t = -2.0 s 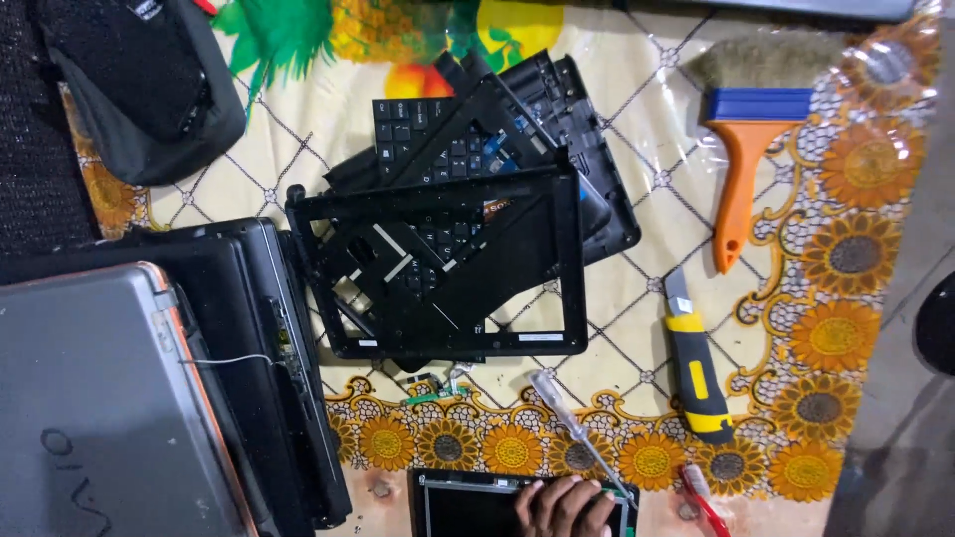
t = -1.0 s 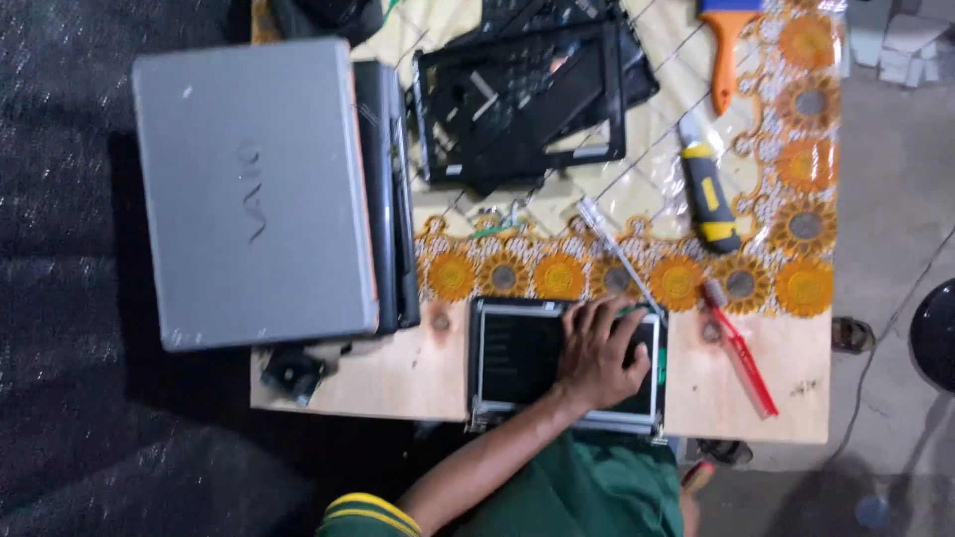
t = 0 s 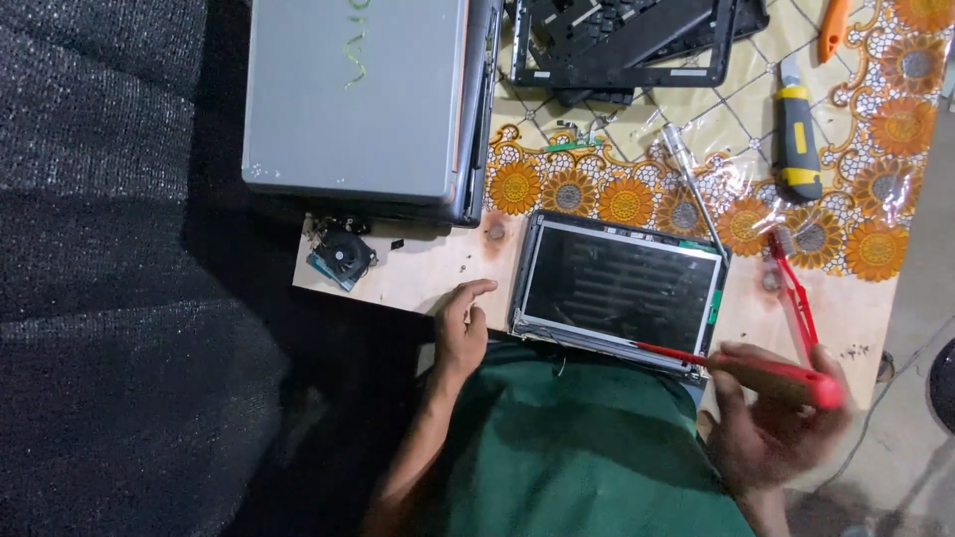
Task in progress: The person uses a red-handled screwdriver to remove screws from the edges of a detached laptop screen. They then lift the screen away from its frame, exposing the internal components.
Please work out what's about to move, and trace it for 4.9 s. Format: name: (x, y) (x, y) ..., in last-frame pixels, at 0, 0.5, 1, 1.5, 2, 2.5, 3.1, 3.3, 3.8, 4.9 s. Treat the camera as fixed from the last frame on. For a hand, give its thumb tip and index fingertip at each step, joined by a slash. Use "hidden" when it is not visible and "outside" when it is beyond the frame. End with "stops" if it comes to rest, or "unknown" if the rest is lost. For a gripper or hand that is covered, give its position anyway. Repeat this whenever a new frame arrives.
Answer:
red-handled screwdriver: (742, 370) (554, 307) (528, 294) (512, 284) (508, 280) (508, 281) (519, 280) (516, 276) (506, 279) (508, 308)
left hand: (474, 306)/(495, 284) (505, 308)/(523, 292) (522, 304)/(532, 296) (518, 297)/(526, 293) (513, 295)/(521, 288) (505, 286)/(509, 291) (518, 286)/(506, 304) (514, 282)/(515, 298) (511, 303)/(515, 294) (511, 319)/(517, 295)
right hand: (716, 369)/(820, 349) (562, 317)/(574, 275) (541, 308)/(533, 267) (525, 303)/(508, 266) (525, 298)/(502, 266) (527, 296)/(501, 271) (518, 298)/(490, 277) (515, 295)/(489, 274) (508, 305)/(484, 286) (540, 299)/(510, 329)

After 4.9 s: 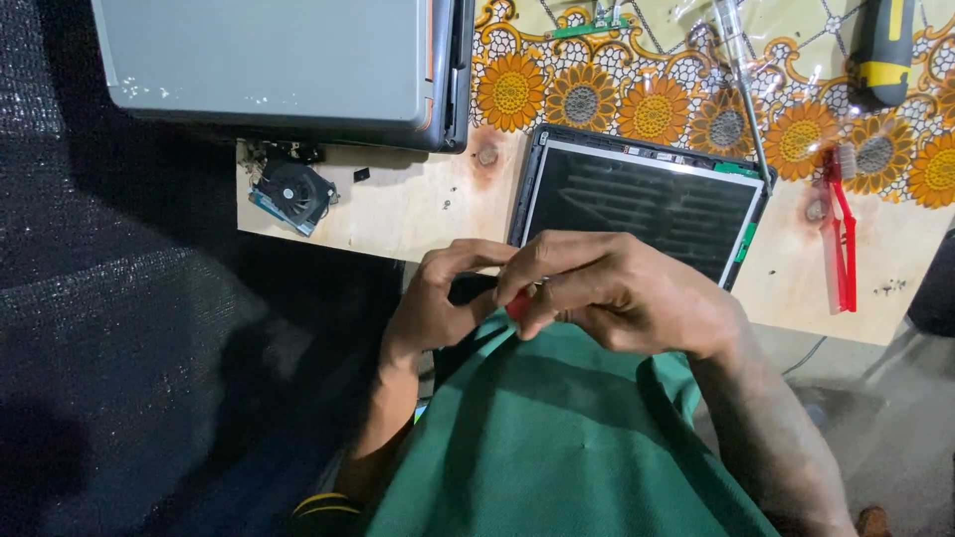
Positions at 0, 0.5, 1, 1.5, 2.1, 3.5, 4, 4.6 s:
red-handled screwdriver: (518, 303) (515, 293) (515, 293) (518, 301) (503, 271) (643, 266) (688, 295) (705, 294)
left hand: (514, 292)/(522, 261) (529, 286)/(507, 261) (530, 290)/(518, 262) (524, 280)/(526, 266) (507, 257)/(493, 263) (514, 248)/(512, 255) (516, 254)/(518, 257) (519, 253)/(520, 254)
right hand: (561, 288)/(522, 335) (506, 330)/(495, 294) (505, 329)/(488, 300) (510, 319)/(483, 297) (505, 292)/(478, 251) (576, 264)/(571, 253) (623, 286)/(626, 265) (633, 287)/(642, 268)

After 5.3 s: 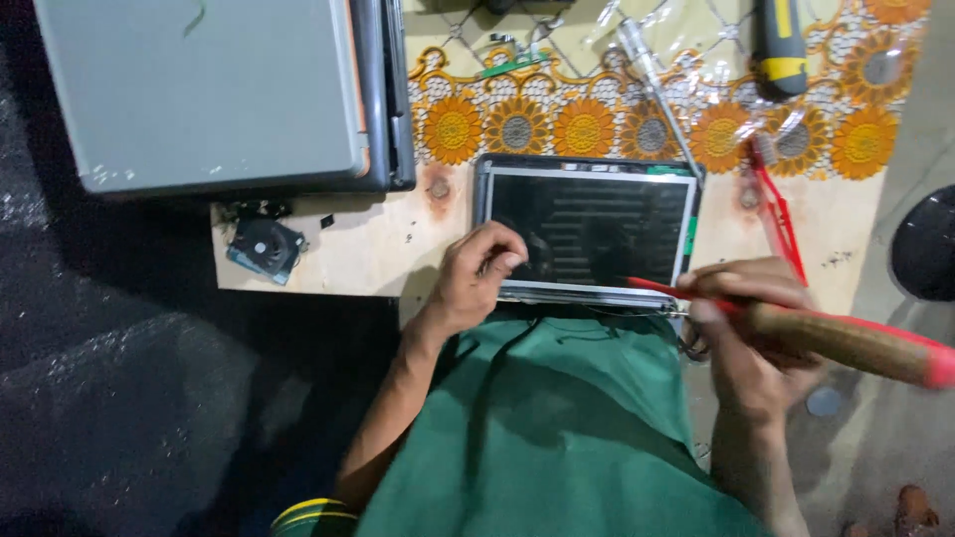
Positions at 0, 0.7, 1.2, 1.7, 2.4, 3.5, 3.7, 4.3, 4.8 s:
red-handled screwdriver: (798, 325) outside (954, 373) (806, 213) (785, 179) (783, 162) (772, 163) (802, 152) (797, 148)
clear-handled screwdriver: (658, 98) (658, 98) (658, 98) (658, 98) (682, 93) (694, 84) stops
left hand: (516, 251)/(523, 253) (726, 236)/(729, 243) (702, 239)/(707, 251) (635, 172)/(654, 160) (658, 192)/(662, 170) (654, 191)/(666, 165) (711, 171)/(749, 132) (860, 177)/(856, 142) (852, 178)/(891, 176)
right hand: (694, 304)/(723, 292) (931, 401)/outside (882, 327)/(934, 333) (743, 194)/(771, 204) (746, 160)/(758, 175) (737, 159)/(753, 175) (743, 168)/(740, 178) (746, 179)/(731, 168) (769, 157)/(764, 151)

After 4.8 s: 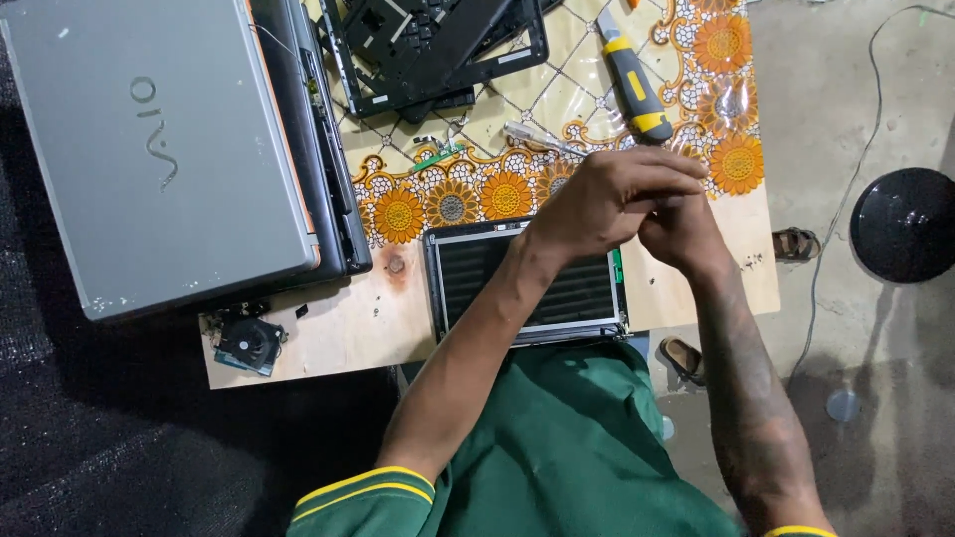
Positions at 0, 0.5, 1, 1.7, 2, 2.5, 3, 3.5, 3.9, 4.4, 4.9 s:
left hand: (682, 199)/(704, 192) (691, 176)/(658, 158) (669, 179)/(685, 148) (661, 189)/(675, 139) (661, 190)/(676, 148) (645, 199)/(651, 156) (651, 202)/(646, 172) (649, 206)/(667, 185) (649, 208)/(668, 189) (653, 208)/(672, 188) (650, 209)/(664, 195)
right hand: (650, 191)/(642, 187) (628, 192)/(625, 195) (634, 198)/(621, 199) (638, 174)/(662, 160) (646, 159)/(679, 176) (658, 174)/(651, 160) (647, 172)/(648, 162) (656, 182)/(657, 170) (655, 188)/(661, 179) stops

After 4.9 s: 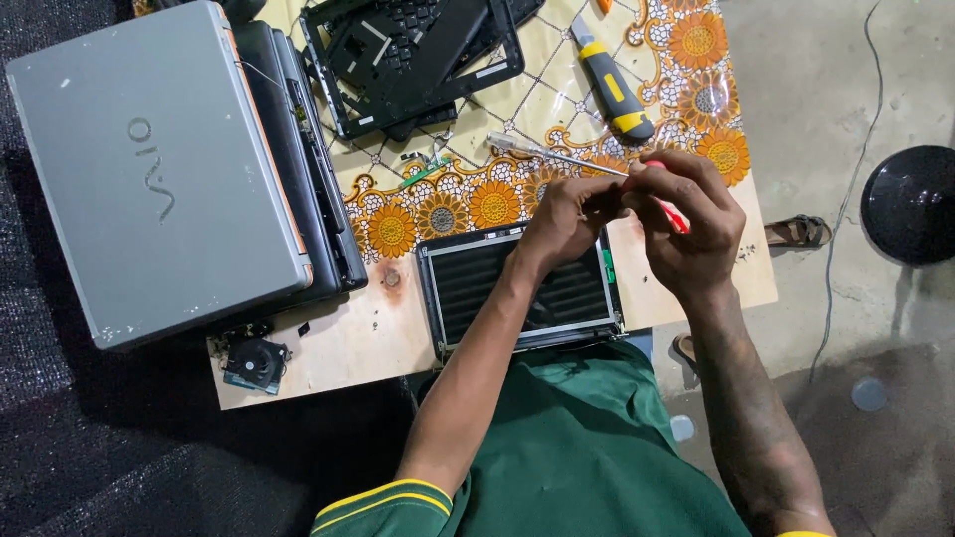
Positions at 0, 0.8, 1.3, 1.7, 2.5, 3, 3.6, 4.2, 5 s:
red-handled screwdriver: (642, 179) (649, 181) (630, 175) (654, 185) (634, 188) (623, 181) (634, 192) (641, 193) (734, 258)
left hand: (628, 207)/(640, 193) (636, 199)/(640, 189) (615, 206)/(625, 197) (605, 213)/(621, 204) (608, 207)/(610, 198) (599, 216)/(594, 192) (586, 220)/(600, 211) (598, 228)/(597, 218) (594, 220)/(591, 220)
right hand: (629, 186)/(629, 178) (633, 167)/(654, 156) (628, 189)/(631, 185) (618, 183)/(642, 148) (601, 205)/(609, 207) (596, 202)/(603, 197) (605, 210)/(605, 202) (608, 215)/(607, 201) (660, 256)/(672, 247)

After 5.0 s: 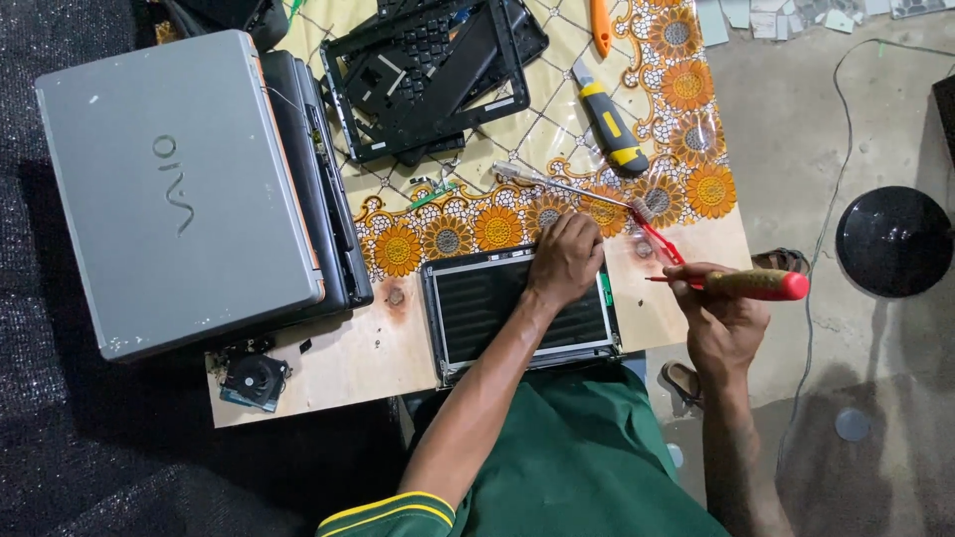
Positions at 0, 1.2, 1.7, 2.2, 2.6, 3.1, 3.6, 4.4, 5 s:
red-handled screwdriver: (734, 283) (758, 291) (747, 283) (669, 231) (656, 228) (637, 221) (621, 209) (636, 204) (613, 210)
left hand: (597, 246)/(594, 246) (635, 290)/(628, 280) (635, 289)/(628, 286) (584, 254)/(592, 233) (588, 258)/(593, 239) (586, 256)/(597, 237) (590, 236)/(605, 222) (593, 238)/(607, 230) (598, 235)/(609, 225)
right hand: (665, 280)/(676, 271) (695, 290)/(706, 275) (676, 280)/(695, 267) (627, 234)/(647, 221) (619, 232)/(634, 232) (606, 230)/(615, 234) (602, 223)/(608, 224) (604, 207)/(641, 167) (616, 204)/(610, 199)

